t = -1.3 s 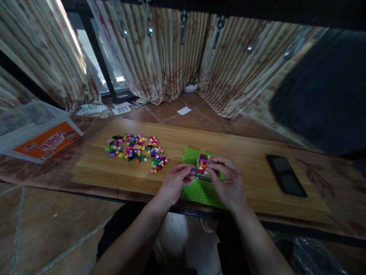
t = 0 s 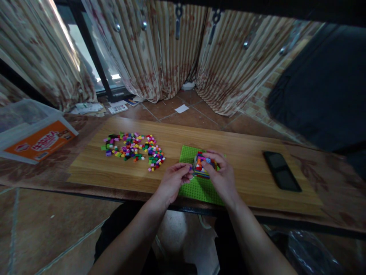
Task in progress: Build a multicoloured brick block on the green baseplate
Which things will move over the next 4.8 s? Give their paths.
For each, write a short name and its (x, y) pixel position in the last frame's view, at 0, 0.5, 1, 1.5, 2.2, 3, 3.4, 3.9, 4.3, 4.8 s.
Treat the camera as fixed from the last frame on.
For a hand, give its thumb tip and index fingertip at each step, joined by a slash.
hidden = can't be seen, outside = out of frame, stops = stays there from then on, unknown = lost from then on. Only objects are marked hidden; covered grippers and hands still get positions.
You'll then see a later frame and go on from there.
small dark purple brick: (191, 167) (192, 167) (193, 166) (197, 169) (197, 171) (206, 164) (204, 164) (203, 164) (204, 163) hidden
left hand: (193, 166)/(192, 168) (194, 166)/(193, 168) (194, 167)/(193, 165) (198, 169)/(197, 161) (197, 168)/(197, 163) (192, 163)/(192, 164) (193, 168)/(195, 163) (194, 171)/(197, 165) stops

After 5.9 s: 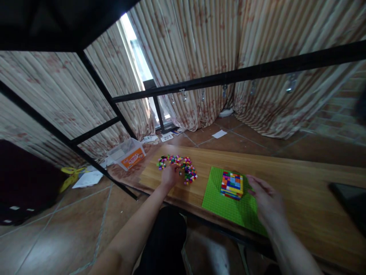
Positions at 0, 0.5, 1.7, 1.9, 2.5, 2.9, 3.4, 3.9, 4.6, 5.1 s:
small pale pink brick: hidden hidden (223, 199) (226, 201) (238, 184) (237, 181) (234, 181) (233, 182) (233, 182) hidden
left hand: (177, 170)/(180, 168) (179, 165)/(182, 165) (226, 202)/(226, 202) (228, 202)/(228, 203) (219, 200)/(219, 199) (216, 177)/(217, 175) (215, 174)/(216, 172) (216, 175)/(217, 174) (217, 177)/(218, 176) (215, 173)/(216, 171)
right hand: (248, 178)/(247, 177) (244, 180)/(243, 178) (226, 204)/(221, 200) (230, 204)/(224, 203) (241, 187)/(234, 185) (242, 184)/(234, 180) (236, 184)/(231, 179) (236, 183)/(232, 184) (235, 182)/(231, 184) (241, 179)/(238, 177)

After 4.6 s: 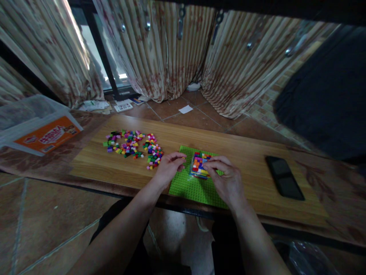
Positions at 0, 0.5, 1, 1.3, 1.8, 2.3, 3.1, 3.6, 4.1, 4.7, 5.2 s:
small yellow brick: hidden hidden (195, 167) (196, 169) (195, 170) (209, 165) (204, 165) (205, 165) hidden hidden hidden
left hand: (186, 160)/(188, 158) (186, 157)/(186, 153) (196, 171)/(199, 156) (197, 171)/(201, 159) (197, 169)/(204, 161) (188, 158)/(188, 155) (190, 162)/(190, 160) (190, 163)/(190, 161) (189, 165)/(190, 162) (162, 151)/(164, 148) (145, 150)/(149, 142)
right hand: (206, 165)/(202, 168) (215, 163)/(212, 161) (199, 173)/(196, 164) (198, 173)/(194, 167) (198, 174)/(193, 170) (211, 167)/(208, 167) (206, 167)/(205, 164) (209, 163)/(210, 158) (206, 162)/(208, 157) (213, 160)/(213, 157) (213, 161)/(211, 159)

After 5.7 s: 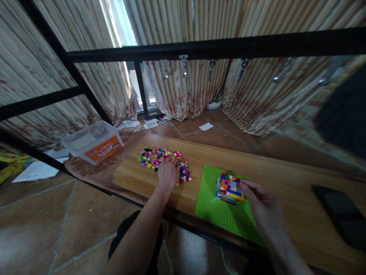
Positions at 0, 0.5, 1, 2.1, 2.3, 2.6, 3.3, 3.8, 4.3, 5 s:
small pink brick: hidden hidden (215, 183) (223, 189) (228, 190) (251, 185) (236, 188) (235, 188) (236, 191) hidden
left hand: (179, 166)/(178, 164) (178, 163)/(178, 158) (215, 184)/(213, 178) (226, 192)/(223, 189) (226, 192)/(224, 190) (214, 179)/(212, 180) (213, 179)/(214, 183) (215, 181)/(215, 185) (216, 183)/(215, 186) (216, 180)/(218, 184)
right hand: (242, 184)/(239, 182) (247, 183)/(245, 181) (227, 197)/(224, 181) (225, 190)/(223, 193) (230, 189)/(227, 190) (252, 187)/(252, 187) (236, 191)/(237, 192) (238, 193)/(234, 193) (238, 195)/(232, 195) (252, 192)/(248, 188)

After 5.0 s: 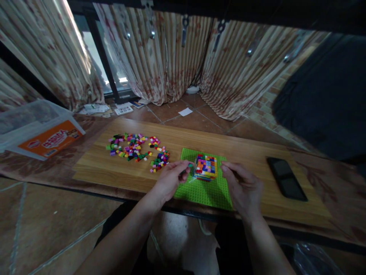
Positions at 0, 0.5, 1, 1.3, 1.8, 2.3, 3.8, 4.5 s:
small teal brick: (191, 166) (200, 174) (206, 174) (215, 168) (204, 168) (205, 168) hidden hidden
small lilac brick: hidden hidden (196, 177) (192, 170) (189, 167) (190, 168) (197, 174) (202, 171)
left hand: (191, 162)/(193, 166) (200, 172)/(194, 181) (198, 173)/(198, 181) (194, 169)/(198, 175) (190, 166)/(196, 171) (191, 166)/(196, 172) (199, 171)/(197, 180) (200, 170)/(201, 174)
right hand: (222, 169)/(219, 166) (201, 177)/(198, 174) (207, 176)/(207, 175) (217, 171)/(215, 167) (208, 172)/(203, 169) (209, 171)/(205, 170) (200, 178)/(196, 172) (204, 173)/(202, 171)

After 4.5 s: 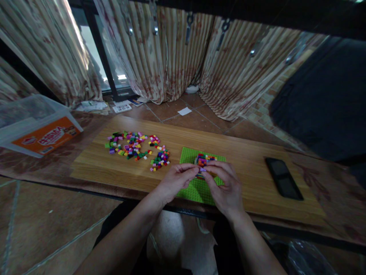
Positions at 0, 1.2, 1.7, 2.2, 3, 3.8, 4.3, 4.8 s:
small dark green brick: hidden hidden hidden (181, 167) (188, 174) (196, 166) stops
left hand: (201, 169)/(201, 173) (197, 171)/(200, 169) (198, 172)/(202, 170) (181, 153)/(192, 160) (186, 161)/(194, 163) (196, 169)/(197, 163) stops
right hand: (205, 173)/(202, 170) (208, 168)/(208, 162) (205, 165)/(208, 158) (211, 166)/(213, 159) (190, 176)/(190, 172) (231, 162)/(229, 160) (227, 162)/(223, 161) (207, 172)/(199, 168)

